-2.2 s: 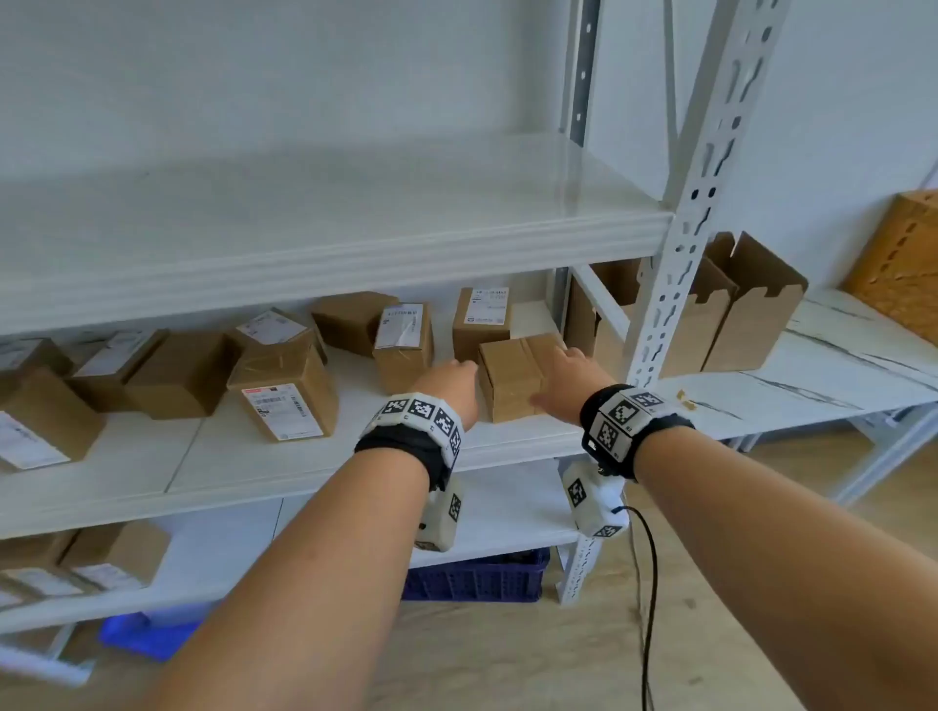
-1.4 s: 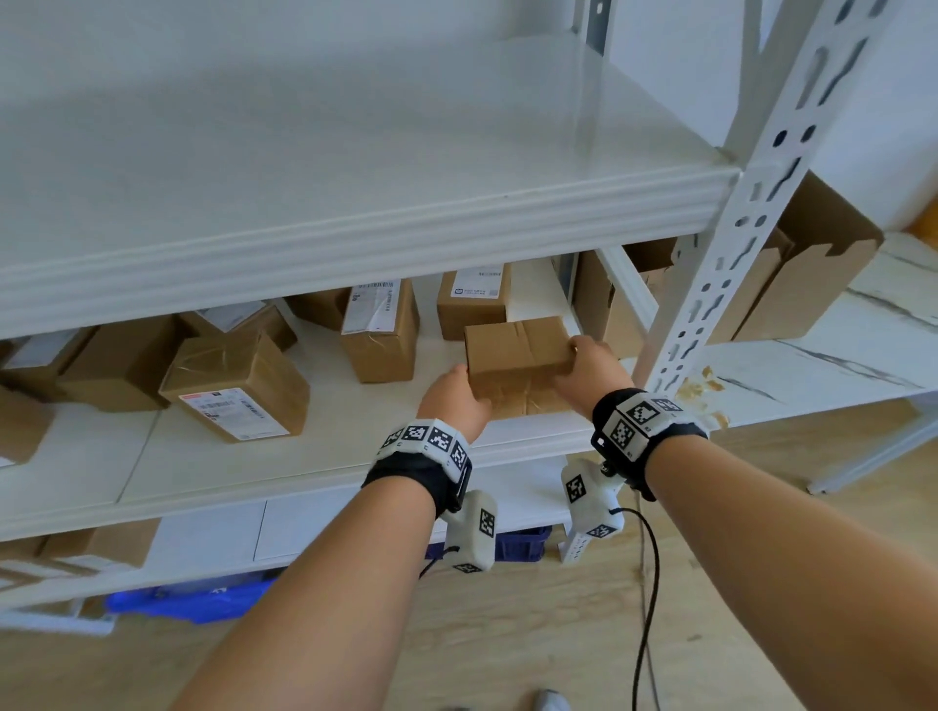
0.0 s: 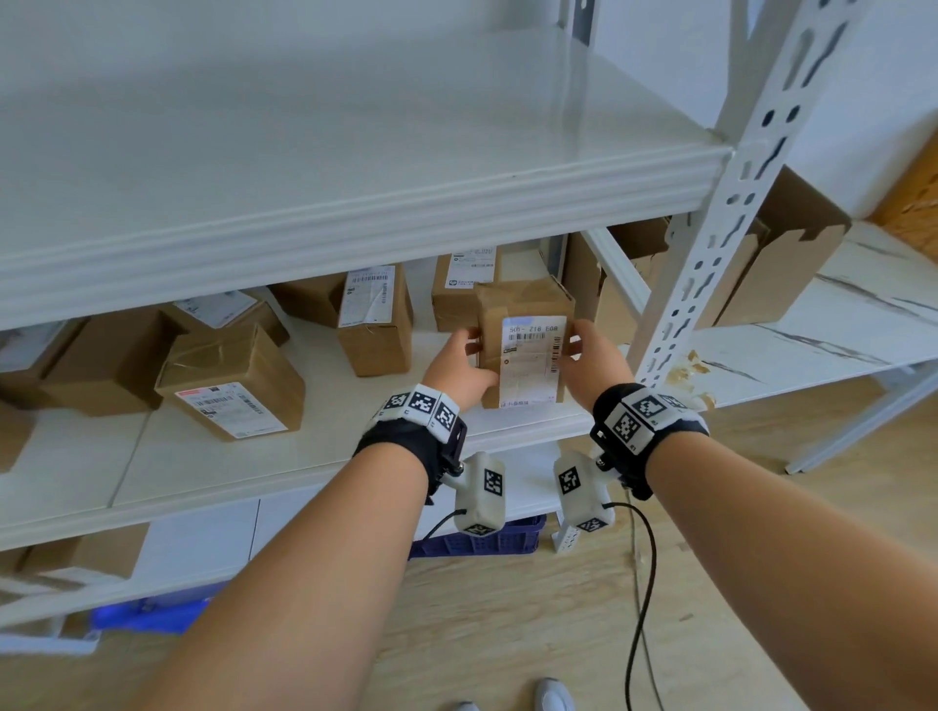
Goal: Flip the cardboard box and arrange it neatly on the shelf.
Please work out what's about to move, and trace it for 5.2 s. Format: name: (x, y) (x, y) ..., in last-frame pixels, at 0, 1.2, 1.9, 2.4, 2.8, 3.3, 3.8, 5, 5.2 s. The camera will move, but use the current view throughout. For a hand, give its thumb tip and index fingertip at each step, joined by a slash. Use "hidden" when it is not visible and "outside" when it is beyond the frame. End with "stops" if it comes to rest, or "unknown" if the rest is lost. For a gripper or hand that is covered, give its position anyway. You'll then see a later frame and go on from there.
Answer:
cardboard box with crumpled taped top: (525, 343) (582, 361) (591, 351) stops
cardboard box with white label: (465, 286) (465, 286) (465, 286) (466, 295) (455, 306) (440, 380) (446, 360) (498, 368) (500, 369)
left hand: (497, 376)/(482, 337) (528, 359)/(536, 317) (411, 325)/(411, 303) (436, 288)/(437, 294) (422, 315)/(420, 328) (411, 399)/(413, 413) (409, 410)/(415, 393) (488, 356)/(478, 320) (487, 360)/(485, 325)
right hand: (568, 352)/(564, 335) (618, 386)/(608, 405) (477, 353)/(486, 329) (484, 319)/(489, 286) (483, 325)/(492, 318) (470, 385)/(482, 383) (476, 404)/(489, 378) (571, 350)/(556, 337) (572, 350)/(555, 337)

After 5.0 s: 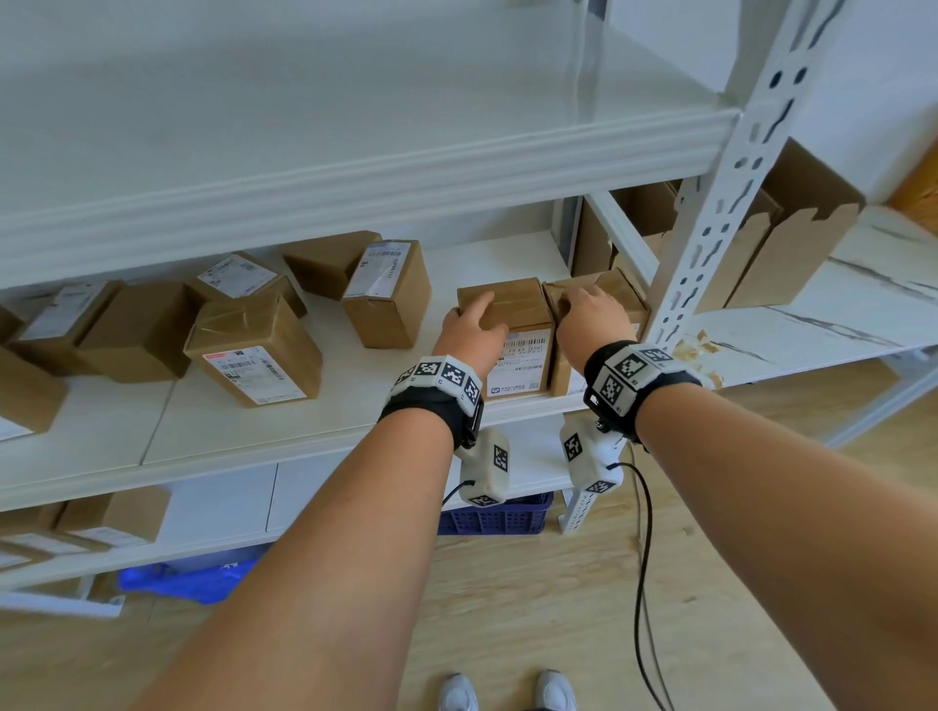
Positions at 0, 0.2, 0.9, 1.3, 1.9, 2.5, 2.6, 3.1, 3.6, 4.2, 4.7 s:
narrow cardboard box with white label: (387, 292) (387, 292) (387, 292) (387, 292) (387, 297) (392, 349) (391, 355) (395, 330) (392, 346) (412, 344) (432, 344)
left hand: (499, 324)/(491, 291) (498, 328)/(497, 295) (500, 318)/(493, 298) (420, 304)/(402, 279) (340, 299)/(332, 285) (340, 330)/(342, 346) (343, 336)/(343, 355) (356, 358)/(350, 341) (325, 346)/(329, 326) (391, 327)/(379, 304) (420, 329)/(399, 303)
right hand: (581, 318)/(566, 307) (581, 318)/(565, 307) (580, 318)/(561, 300) (511, 298)/(491, 263) (395, 316)/(399, 288) (392, 330)/(409, 339) (392, 332)/(411, 344) (418, 358)/(420, 335) (434, 357)/(430, 318) (493, 339)/(477, 304) (496, 334)/(478, 294)

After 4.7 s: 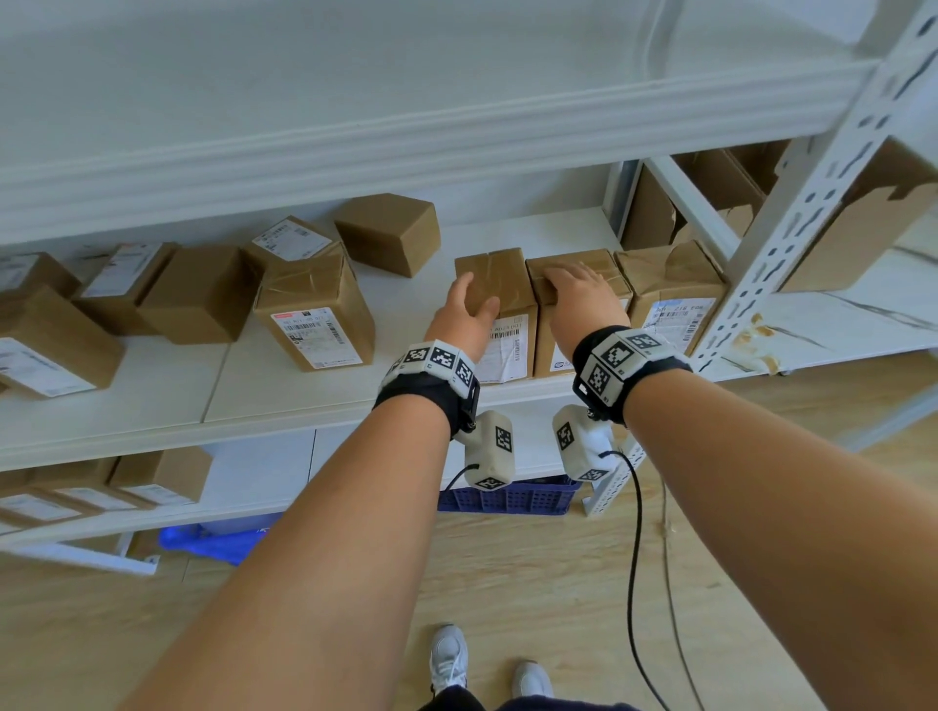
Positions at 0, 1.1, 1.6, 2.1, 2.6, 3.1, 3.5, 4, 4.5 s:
taped cardboard box with red-marked label: (315, 311) (315, 311) (331, 320) (391, 326) (422, 329) (415, 315) stops
left hand: (493, 294)/(469, 269) (242, 302)/(238, 279) (281, 299)/(276, 282) (344, 308)/(342, 279) (378, 308)/(379, 277) (362, 297)/(347, 280) (279, 319)/(276, 309) (211, 292)/(211, 269) (265, 263)/(270, 244)
right hand: (569, 303)/(549, 261) (335, 310)/(343, 280) (344, 308)/(352, 282) (436, 296)/(434, 262) (480, 309)/(470, 278) (459, 298)/(460, 270) (364, 300)/(362, 272) (292, 300)/(300, 272) (327, 267)/(337, 239)

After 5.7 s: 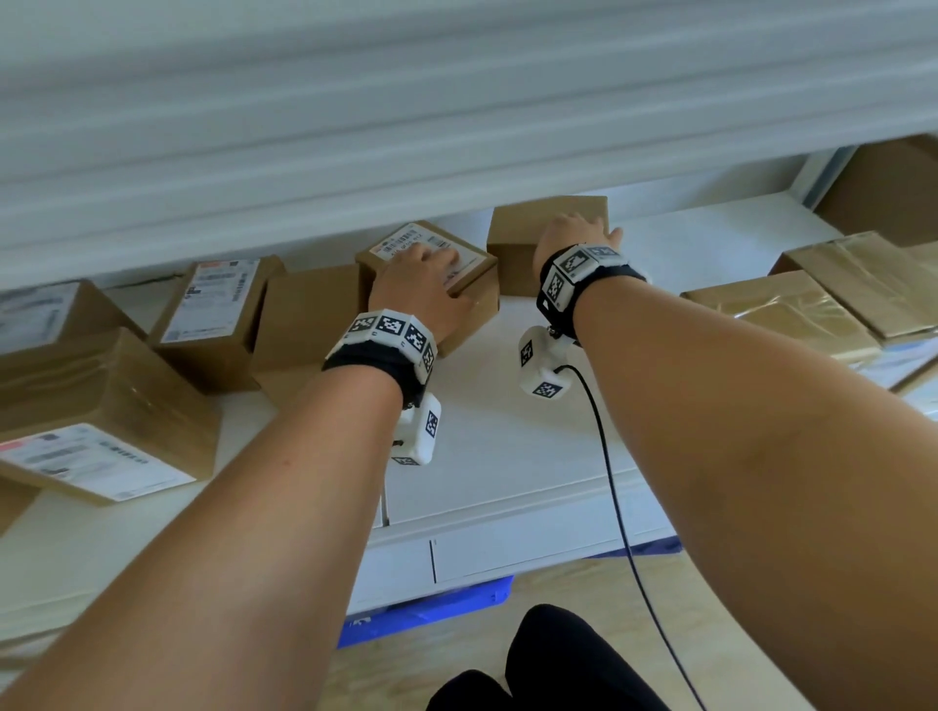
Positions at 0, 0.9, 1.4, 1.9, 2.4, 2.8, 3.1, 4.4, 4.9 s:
cardboard box with blue-marked label: (542, 242) (539, 260) (544, 256) (520, 263) (504, 312) (498, 383) (497, 410) (516, 408) (508, 400)
cardboard box with red-marked label: (432, 279) (426, 309) (417, 301) stops
left hand: (466, 290)/(454, 259) (452, 291)/(450, 273) (478, 280)/(476, 249) (452, 261)/(451, 276) (450, 395)/(414, 327) (475, 472)/(417, 394) (449, 500)/(435, 431) (521, 447)/(464, 401) (463, 413)/(466, 395)
right hand: (558, 262)/(560, 244) (555, 277)/(553, 225) (571, 272)/(583, 239) (572, 260)/(582, 237) (589, 388)/(573, 279) (596, 464)/(572, 361) (584, 472)/(556, 413) (611, 386)/(596, 422) (582, 379)/(568, 394)

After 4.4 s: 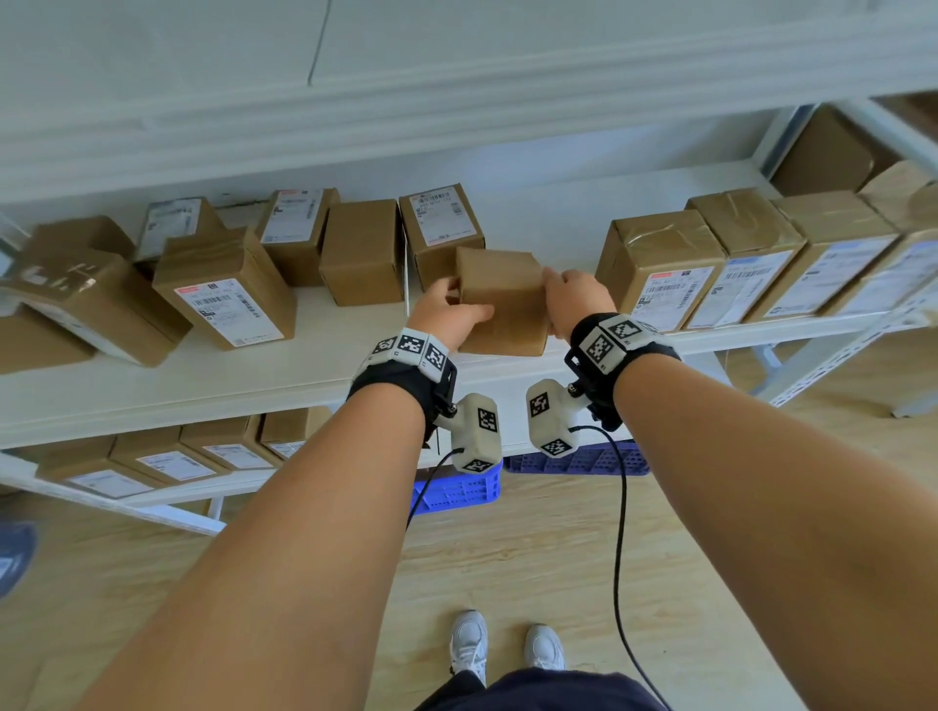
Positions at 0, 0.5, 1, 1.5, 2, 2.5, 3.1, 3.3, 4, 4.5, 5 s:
cardboard box with blue-marked label: (501, 301) (495, 293) (500, 291) (555, 284) (570, 285) (581, 277) stops
cardboard box with red-marked label: (443, 232) (443, 232) (443, 232) (443, 232) (443, 232) (443, 232) (442, 236) (447, 245) (445, 287) stops
left hand: (495, 301)/(465, 282) (462, 278)/(465, 274) (473, 267)/(453, 242) (545, 264)/(527, 235) (554, 258)/(538, 229) (400, 253)/(402, 237) (407, 264)/(413, 253) (404, 257)/(414, 262) (410, 312)/(413, 307) (399, 311)/(400, 306) (429, 268)/(428, 245)
right hand: (553, 272)/(546, 299) (533, 263)/(529, 279) (575, 253)/(576, 239) (656, 268)/(638, 246) (660, 256)/(647, 226) (496, 227)/(487, 196) (456, 250)/(467, 225) (467, 257)/(476, 236) (468, 296)/(481, 283) (479, 312)/(486, 289) (536, 274)/(532, 239)

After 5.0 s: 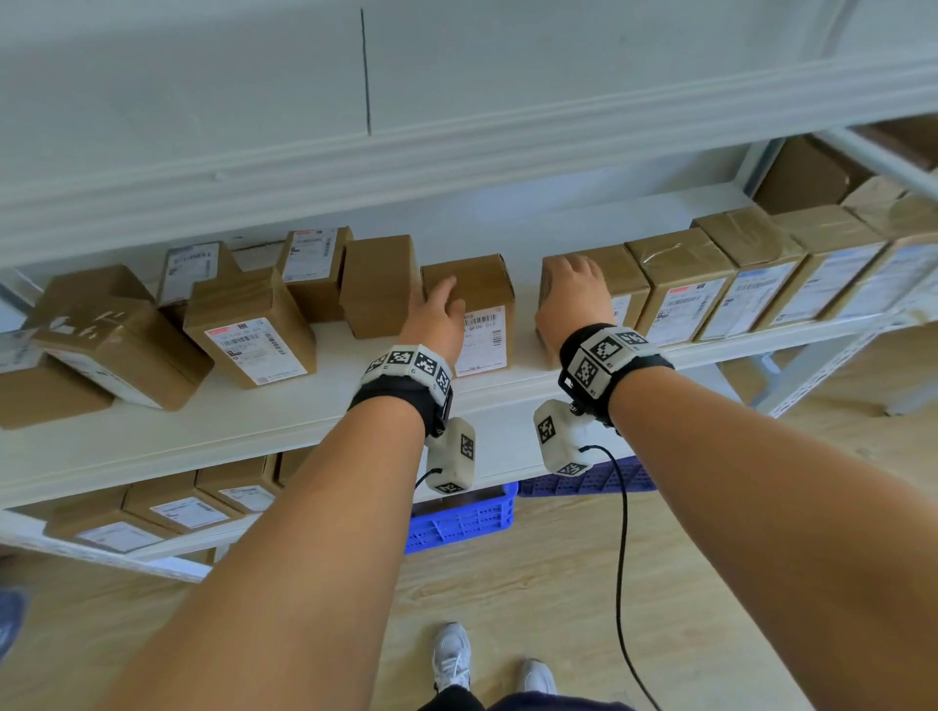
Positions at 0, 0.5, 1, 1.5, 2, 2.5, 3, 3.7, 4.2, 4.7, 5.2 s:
cardboard box with red-marked label: (471, 312) (509, 317) stops
cardboard box with torn tape and label: (380, 284) (380, 284) (380, 284) (380, 285) (396, 308) (375, 328) (384, 346) (387, 353) (387, 334) (387, 335) (404, 330)
left hand: (458, 296)/(453, 274) (499, 302)/(494, 276) (436, 294)/(420, 277) (333, 321)/(323, 306) (328, 316)/(337, 322) (338, 323)/(323, 343) (328, 351)/(327, 368) (335, 358)/(348, 360) (337, 360)/(325, 326) (298, 335)/(314, 319) (358, 312)/(352, 287)
right hand: (561, 296)/(552, 263) (586, 303)/(572, 268) (517, 274)/(499, 244) (402, 306)/(407, 283) (400, 307)/(417, 301) (386, 324)/(393, 334) (383, 333)/(396, 314) (399, 349)/(407, 346) (410, 355)/(415, 329) (420, 337)/(417, 300) (487, 300)/(484, 272)

